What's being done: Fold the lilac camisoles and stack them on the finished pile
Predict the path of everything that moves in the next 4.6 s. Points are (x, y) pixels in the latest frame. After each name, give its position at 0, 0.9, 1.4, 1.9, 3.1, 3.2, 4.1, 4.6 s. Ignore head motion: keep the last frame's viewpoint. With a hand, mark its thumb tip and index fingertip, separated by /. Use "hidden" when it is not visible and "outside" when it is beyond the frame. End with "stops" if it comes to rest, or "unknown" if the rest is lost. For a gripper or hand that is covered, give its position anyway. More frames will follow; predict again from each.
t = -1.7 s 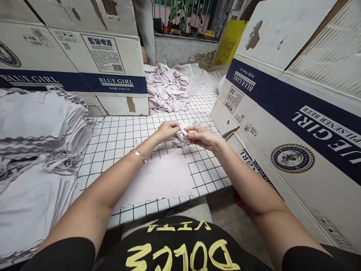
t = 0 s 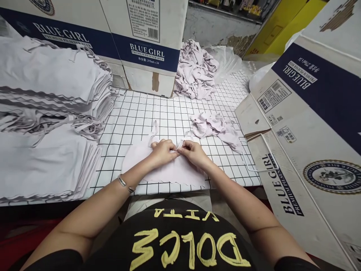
lilac camisole: (168, 164) (170, 164) (170, 164) (173, 162) (14, 83) outside outside outside
lilac camisole: (208, 126) (208, 126) (208, 126) (208, 126) (208, 126) (208, 126) (208, 126) (218, 117)
left hand: (181, 152)/(176, 156) (182, 152)/(180, 155) (182, 152)/(180, 155) (164, 149)/(161, 140) outside outside unknown
right hand: (178, 149)/(182, 150) (184, 149)/(188, 151) (185, 149)/(188, 151) (192, 152)/(201, 150) unknown

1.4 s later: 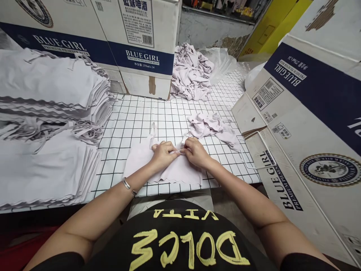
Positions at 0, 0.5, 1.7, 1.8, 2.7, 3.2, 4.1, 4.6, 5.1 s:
lilac camisole: (168, 165) (170, 163) (16, 93) outside outside stops
lilac camisole: (205, 125) (205, 125) (205, 125) (205, 125) (205, 125) (215, 116) (271, 55) (234, 76) (255, 65)
left hand: (180, 152)/(178, 155) (162, 150)/(159, 142) outside outside unknown
right hand: (183, 149)/(186, 151) (190, 152)/(198, 150) unknown

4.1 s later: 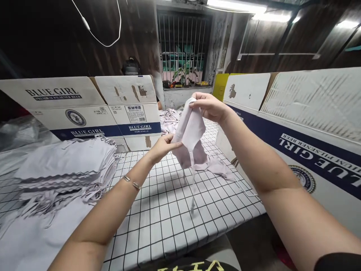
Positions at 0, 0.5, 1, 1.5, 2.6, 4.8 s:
lilac camisole: (190, 135) (174, 149) (179, 146) (175, 173) (174, 173) (177, 205)
left hand: (184, 145)/(183, 142) (180, 134)/(177, 135) (157, 150)/(158, 151) (168, 169)/(168, 164) (137, 180)/(138, 177) (166, 184)/(167, 186)
right hand: (189, 107)/(193, 103) (184, 134)/(177, 126) (194, 118)/(195, 118) (184, 172)/(186, 165) (206, 173)/(204, 169) (202, 198)/(202, 202)

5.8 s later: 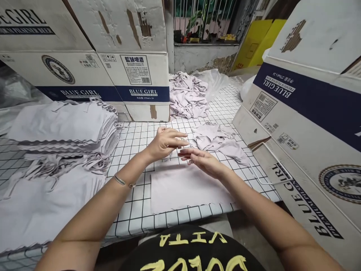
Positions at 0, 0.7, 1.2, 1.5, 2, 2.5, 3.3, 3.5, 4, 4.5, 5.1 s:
lilac camisole: (189, 187) (188, 187) (185, 186) (186, 186) (186, 186) (186, 186) (186, 186) (186, 186) (185, 189) (177, 200) (176, 200)
left hand: (180, 146)/(188, 147) (170, 151)/(174, 145) (178, 179)/(175, 176) (178, 177)/(176, 178) (178, 177)/(174, 180) (178, 177)/(175, 179) (179, 178)/(174, 180) (179, 175)/(174, 180) (149, 192)/(145, 200) (163, 114)/(163, 117) (187, 143)/(179, 146)
right hand: (190, 158)/(181, 154) (178, 166)/(179, 169) (179, 168)/(182, 167) (180, 172)/(181, 172) (177, 173)/(179, 173) (180, 171)/(183, 172) (178, 174)/(180, 176) (174, 172)/(177, 174) (217, 186)/(222, 190) (158, 175)/(158, 173) (191, 176)/(189, 173)

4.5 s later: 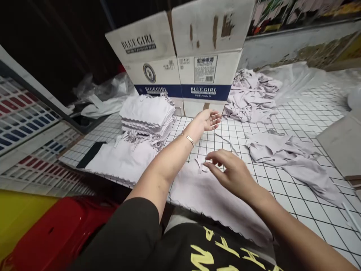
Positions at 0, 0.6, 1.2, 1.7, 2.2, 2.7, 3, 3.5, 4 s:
left hand: (221, 111)/(220, 114) (240, 145)/(230, 146) (249, 142)/(252, 139) (234, 142)/(235, 147) (236, 149)/(237, 152) (239, 131)/(233, 134) (255, 156)/(270, 157) (255, 158)/(256, 162) (233, 193)/(229, 186)
right hand: (210, 163)/(209, 162) (239, 180)/(237, 177) (231, 195)/(229, 192) (234, 196)/(232, 193) (233, 196)/(232, 193) (236, 187)/(231, 179) (265, 167)/(249, 162) (263, 197)/(255, 202) (269, 183)/(261, 181)

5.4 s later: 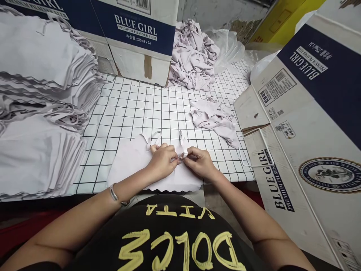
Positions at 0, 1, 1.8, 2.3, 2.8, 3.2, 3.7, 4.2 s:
lilac camisole: (157, 167) (68, 100) outside stops
lilac camisole: (210, 114) (210, 114) (210, 114) (210, 113) (185, 110) (165, 119) (169, 103) (167, 125)
left hand: (181, 159)/(177, 163) outside unknown
right hand: (182, 158)/(181, 158) (152, 84)/(155, 78) (82, 163)/(82, 156) (232, 97)/(233, 100) (217, 110)/(217, 111) (193, 113)/(199, 111) (208, 108)/(210, 107) (197, 117)/(203, 115)

